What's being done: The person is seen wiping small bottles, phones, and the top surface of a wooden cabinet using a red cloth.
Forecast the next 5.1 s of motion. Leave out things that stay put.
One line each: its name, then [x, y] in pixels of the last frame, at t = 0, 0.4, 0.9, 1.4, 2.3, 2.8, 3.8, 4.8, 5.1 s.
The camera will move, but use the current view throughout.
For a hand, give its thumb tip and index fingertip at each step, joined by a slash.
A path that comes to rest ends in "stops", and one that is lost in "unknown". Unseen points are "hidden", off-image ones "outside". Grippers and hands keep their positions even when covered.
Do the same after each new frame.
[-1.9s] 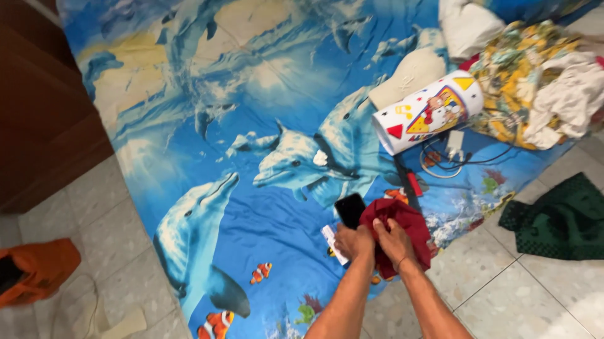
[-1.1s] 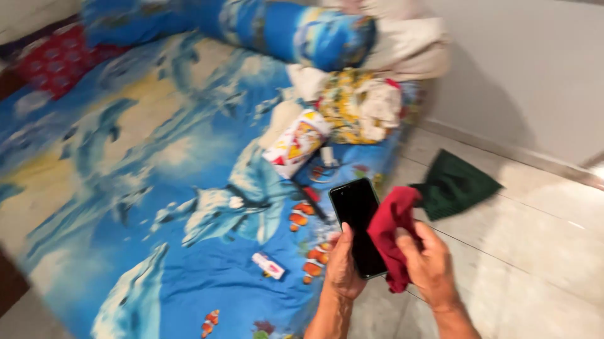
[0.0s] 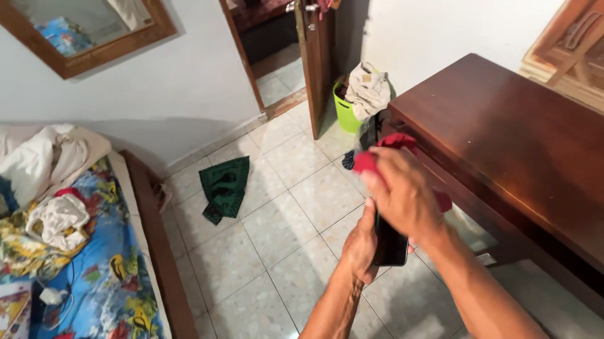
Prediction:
smartphone in a dark green case: [391, 237] [393, 247] [366, 261] [371, 167] [444, 267] [516, 316] [527, 317] [465, 281] [458, 279]
red cloth: [389, 155] [410, 179] [403, 197] [369, 201] [466, 224] [585, 305] [585, 283] [529, 258] [519, 262]
left hand: [367, 199]/[403, 209] [377, 206]/[413, 224] [375, 238]/[391, 220] [363, 218]/[378, 198] [440, 247]/[450, 229] [518, 288]/[539, 281] [507, 275]/[556, 303] [456, 244]/[501, 255] [448, 244]/[491, 252]
right hand: [362, 181]/[369, 165] [367, 182]/[374, 178] [361, 238]/[369, 211] [353, 232]/[368, 204] [484, 226]/[463, 225] outside [593, 271]/outside [500, 280]/[523, 248] [476, 293]/[493, 272]

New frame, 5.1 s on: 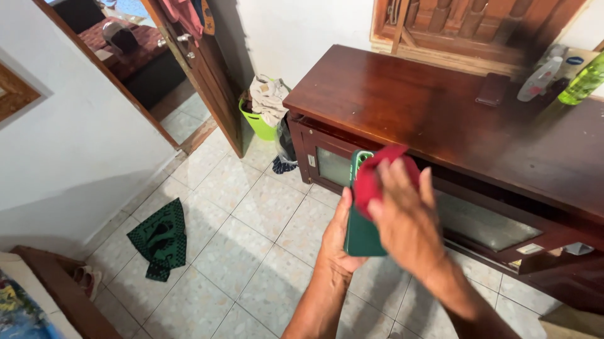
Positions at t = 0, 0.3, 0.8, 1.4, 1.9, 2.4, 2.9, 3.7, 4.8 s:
smartphone in a dark green case: [361, 215] [359, 168] [358, 169] [371, 229] [356, 174] [347, 169] [340, 172] [319, 164] [342, 168]
red cloth: [382, 179] [375, 197] [371, 198] [378, 184] [372, 199] [366, 198] [364, 205] [339, 201] [353, 201]
left hand: [343, 190]/[375, 184] [335, 184]/[372, 182] [336, 200]/[360, 189] [355, 204]/[388, 209] [334, 187]/[372, 185] [327, 179]/[365, 174] [321, 181]/[358, 175] [308, 168]/[330, 167] [311, 171]/[353, 174]
right hand: [366, 215]/[370, 194] [360, 234]/[362, 229] [350, 229]/[354, 223] [373, 169]/[378, 166] [340, 246]/[342, 235] [341, 253]/[336, 227] [337, 261]/[327, 235] [331, 240]/[338, 186] [336, 229]/[330, 198]

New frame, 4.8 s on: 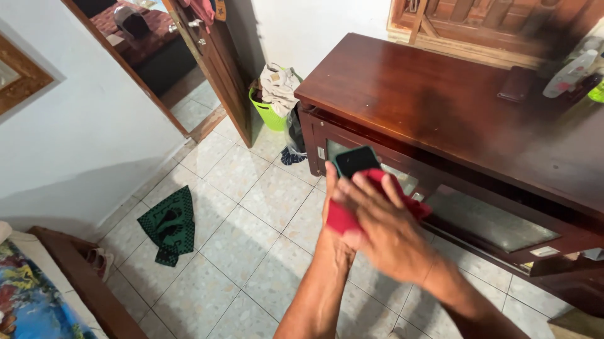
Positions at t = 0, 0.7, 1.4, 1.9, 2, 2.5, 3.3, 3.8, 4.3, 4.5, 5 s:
smartphone in a dark green case: [357, 164] [375, 219] [357, 179] [352, 213] [371, 222] [384, 229] [346, 195] [342, 195] [362, 234] [352, 168] [368, 213]
red cloth: [368, 200] [397, 221] [378, 211] [375, 217] [387, 192] [404, 173] [381, 228] [387, 235] [370, 216] [368, 210] [401, 209]
left hand: [324, 166]/[368, 170] [347, 173]/[389, 176] [329, 177]/[370, 176] [320, 178]/[351, 178] [339, 177]/[371, 184] [354, 179]/[388, 190] [307, 166]/[338, 160] [302, 175]/[356, 170] [353, 189]/[378, 177] [342, 192]/[361, 193] [362, 197]/[380, 201]
right hand: [350, 227]/[344, 196] [368, 159]/[381, 126] [348, 234]/[342, 204] [375, 221]/[378, 183] [385, 188]/[387, 154] [396, 164]/[387, 133] [373, 224]/[373, 199] [379, 229]/[371, 210] [344, 185]/[345, 150] [330, 244]/[326, 218] [395, 148]/[380, 145]

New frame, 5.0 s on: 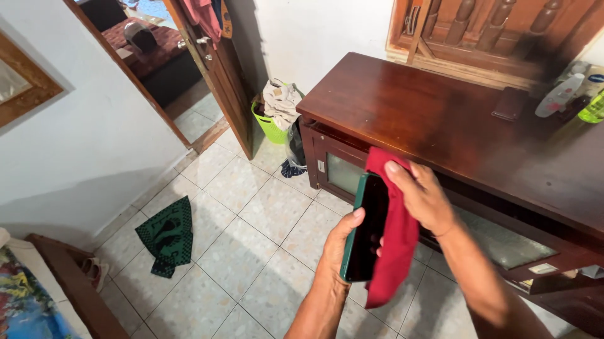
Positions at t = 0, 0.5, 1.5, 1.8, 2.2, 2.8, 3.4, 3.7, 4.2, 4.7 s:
smartphone in a dark green case: [365, 228] [364, 225] [376, 220] [404, 175] [449, 178] [504, 153] [509, 108] [485, 104] stops
red cloth: [396, 224] [391, 225] [407, 228] [413, 211] [463, 210] [540, 225] [504, 155] [490, 147] [484, 151] [482, 150]
left hand: [359, 212]/[377, 216] [355, 192]/[381, 195] [354, 190]/[391, 179] [369, 200]/[394, 180] [422, 183]/[468, 178] [478, 130]/[514, 135] [496, 122]/[492, 114] [473, 119]/[466, 113] [462, 123]/[459, 115] [466, 128]/[460, 108]
right hand: [391, 165]/[377, 162] [374, 170]/[372, 162] [381, 176]/[393, 146] [375, 222]/[372, 189] [451, 230]/[446, 198] [523, 184]/[512, 180] [515, 125]/[510, 126] [494, 116]/[502, 120] [478, 121]/[485, 122] [476, 122]/[484, 121]

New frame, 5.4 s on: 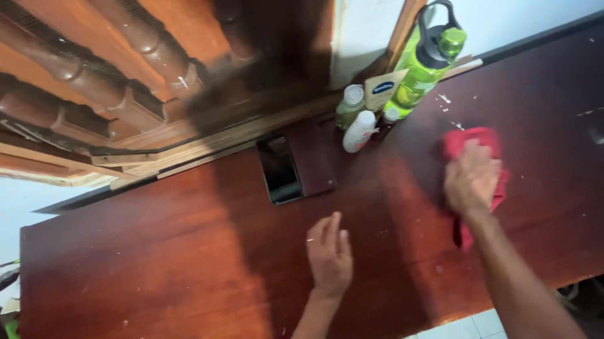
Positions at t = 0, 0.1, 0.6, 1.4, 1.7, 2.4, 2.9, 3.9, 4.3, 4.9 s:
red cloth: [474, 171] [477, 174] [511, 151] [469, 94] outside [515, 179] [588, 196] [443, 223] [448, 230] [440, 210]
left hand: [344, 232]/[335, 213] [377, 231]/[365, 211] [427, 204]/[405, 181] [487, 135]/[450, 109] [490, 137]/[455, 109] [409, 220]/[379, 201] [402, 267]/[371, 245] [405, 259]/[362, 241] [380, 257]/[367, 237] [380, 232]/[379, 228]
right hand: [448, 163]/[457, 147] [443, 164]/[450, 158] [476, 142]/[489, 130] [454, 110]/[453, 87] [592, 85]/outside [461, 206]/[454, 185] [543, 191]/[560, 189] [414, 228]/[412, 214] [426, 232]/[419, 221] [411, 214]/[407, 198]

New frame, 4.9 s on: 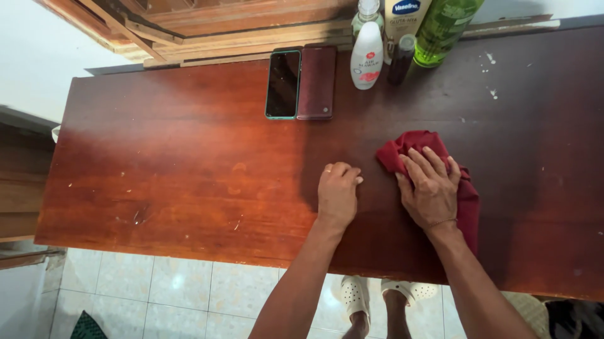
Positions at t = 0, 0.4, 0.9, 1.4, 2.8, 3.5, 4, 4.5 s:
red cloth: [432, 177] [431, 177] [553, 204] [562, 209] outside outside outside outside
left hand: [359, 176]/[360, 172] [357, 177]/[360, 177] [360, 178]/[360, 175] [508, 196]/[496, 170] outside outside outside outside
right hand: [400, 172]/[403, 154] [399, 171]/[403, 153] [515, 205]/[529, 189] [529, 223]/[548, 194] outside outside outside outside

